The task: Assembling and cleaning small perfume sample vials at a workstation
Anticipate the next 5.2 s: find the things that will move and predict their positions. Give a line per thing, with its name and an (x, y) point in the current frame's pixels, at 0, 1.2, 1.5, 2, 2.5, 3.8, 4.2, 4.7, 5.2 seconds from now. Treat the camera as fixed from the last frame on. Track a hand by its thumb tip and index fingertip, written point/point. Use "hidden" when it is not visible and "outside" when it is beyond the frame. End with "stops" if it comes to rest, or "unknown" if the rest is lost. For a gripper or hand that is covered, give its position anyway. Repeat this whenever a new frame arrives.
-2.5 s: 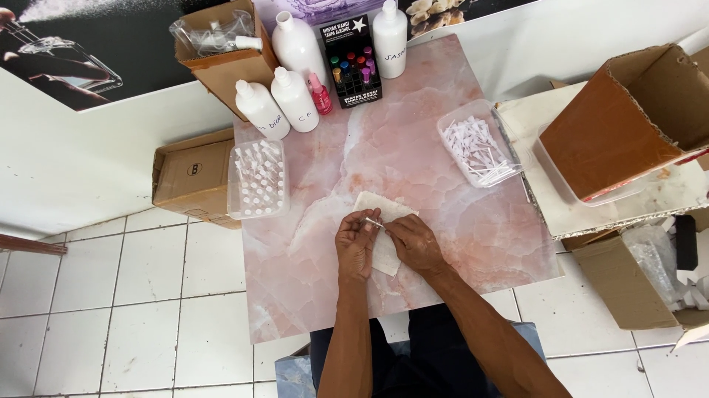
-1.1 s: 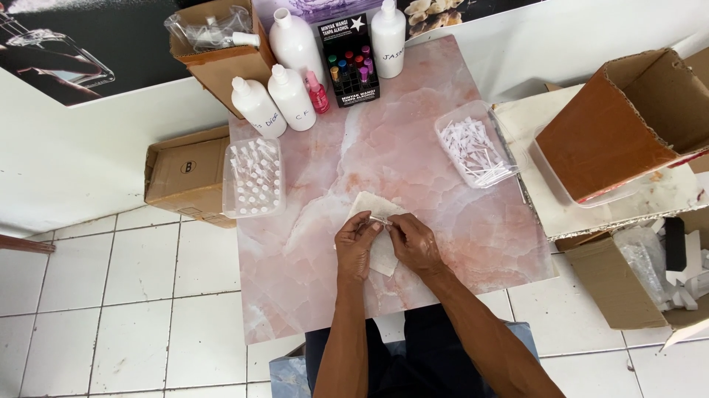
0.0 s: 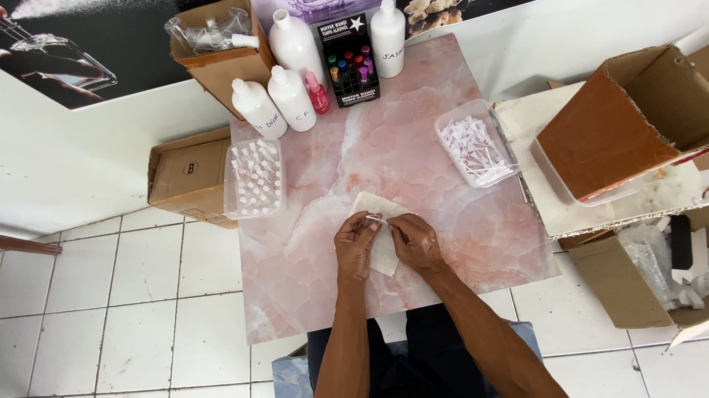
left hand: (379, 227)/(368, 212) (378, 229)/(367, 213) (376, 225)/(366, 210) (371, 222)/(364, 212) (371, 218)/(365, 219) (368, 222)/(366, 214) (369, 223)/(367, 211) (364, 220)/(363, 209) (364, 217)/(365, 214)

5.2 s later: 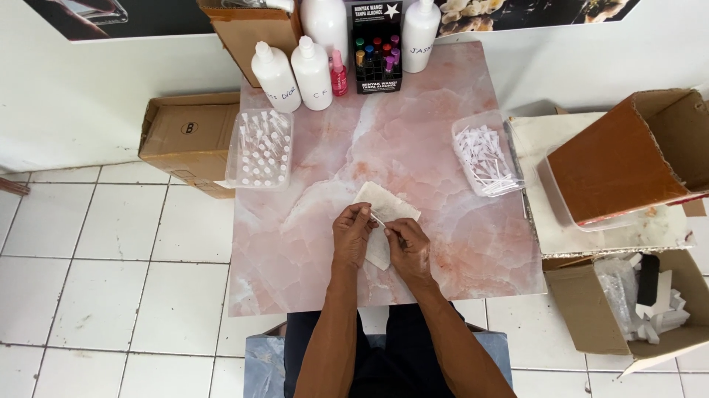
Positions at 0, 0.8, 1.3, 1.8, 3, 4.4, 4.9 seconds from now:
right hand: (387, 227)/(383, 224) (408, 216)/(403, 220) (393, 224)/(388, 219) (391, 222)/(401, 218) (396, 218)/(390, 217) (392, 218)/(388, 217) (408, 213)/(400, 219)

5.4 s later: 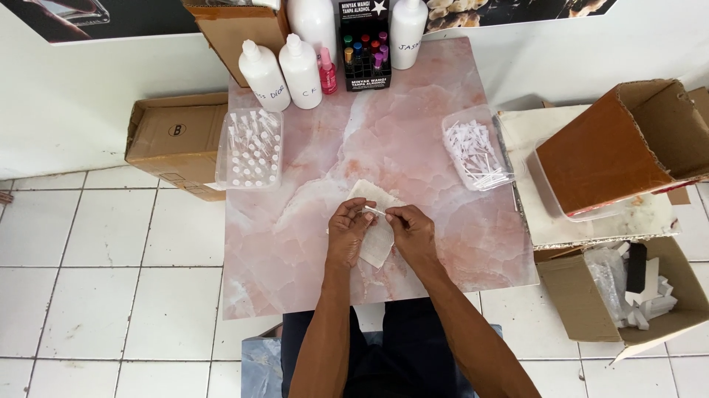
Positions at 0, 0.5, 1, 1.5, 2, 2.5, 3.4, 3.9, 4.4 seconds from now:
white cotton swab: (378, 211) (380, 217) (378, 214) (380, 210) (380, 207) (394, 198) (429, 202) (427, 202) (433, 199)
small clear glass vial: (366, 211) (368, 215) (365, 211) (372, 218) (378, 218) (376, 215) (370, 209) (368, 217) (417, 208)
left hand: (373, 214)/(365, 200) (374, 211)/(370, 203) (368, 211)/(363, 201) (381, 220)/(373, 210) (384, 221)/(377, 211) (377, 219)/(374, 208) (378, 212)/(367, 200) (376, 217)/(365, 199) (428, 199)/(427, 196)
right hand: (388, 215)/(385, 213) (394, 217)/(388, 218) (388, 227)/(387, 221) (386, 204)/(384, 204) (379, 203)/(377, 203) (402, 194)/(403, 191) (431, 203)/(433, 199) (428, 208)/(431, 200) (435, 208)/(433, 205)

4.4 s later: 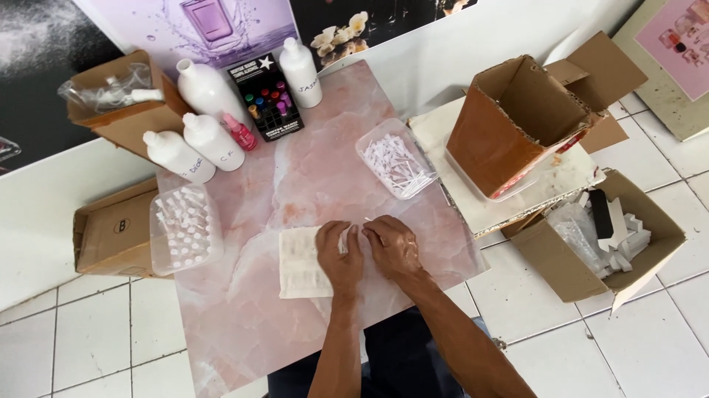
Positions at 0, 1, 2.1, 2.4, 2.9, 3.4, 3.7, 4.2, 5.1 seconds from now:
white cotton swab: (369, 220) (382, 225) stops
small clear glass vial: (346, 238) hidden (361, 207) (332, 238) (322, 271) (336, 263) (325, 252) (309, 259) (318, 249)
small white vial cap: hidden hidden hidden hidden (309, 289) (288, 265) (287, 248) (302, 247) (301, 251)
left hand: (354, 226)/(351, 223) (396, 174)/(395, 174) (365, 203)/(370, 202) (336, 237)/(339, 234) (323, 273)/(321, 273) (296, 264)/(297, 261) (293, 248)/(288, 249) (302, 249)/(303, 249) (299, 248)/(299, 241)
right hand: (367, 230)/(363, 228) (402, 174)/(404, 172) (362, 205)/(363, 196) (331, 234)/(327, 226) (320, 276)/(313, 266) (335, 260)/(327, 253) (323, 252)/(317, 237) (307, 260)/(308, 240) (319, 249)/(318, 244)

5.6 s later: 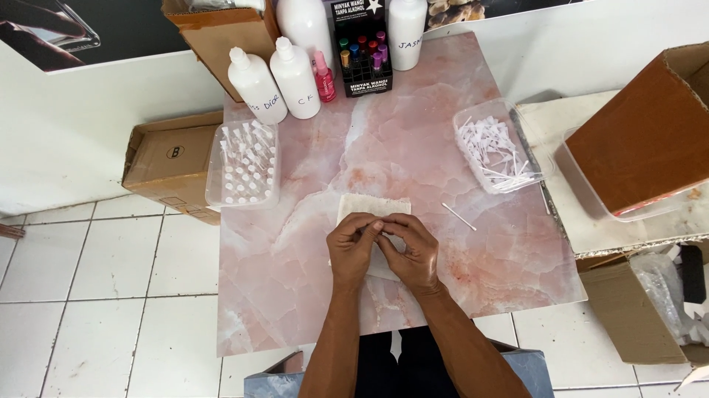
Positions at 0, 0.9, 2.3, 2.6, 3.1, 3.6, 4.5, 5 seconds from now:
folded white cloth: (371, 235) (371, 235) (371, 235) (371, 235) (371, 235) (371, 235) (365, 249) (365, 247)
small white vial cap: (365, 220) (364, 222) (362, 214) (369, 213) (369, 216) (368, 215) (368, 231) (367, 235)
left hand: (380, 221)/(380, 219) (363, 219)/(357, 213) (361, 216)/(363, 205) (366, 219)/(369, 206) (363, 217)/(367, 204) (363, 216)/(364, 207) (366, 233)/(371, 225) (367, 233)/(369, 231)
right hand: (375, 229)/(378, 224) (369, 233)/(376, 221) (374, 227)/(375, 213) (373, 227)/(373, 212) (376, 225)/(381, 215) (380, 223)/(381, 208) (382, 230)/(377, 217) (381, 235)/(378, 223)

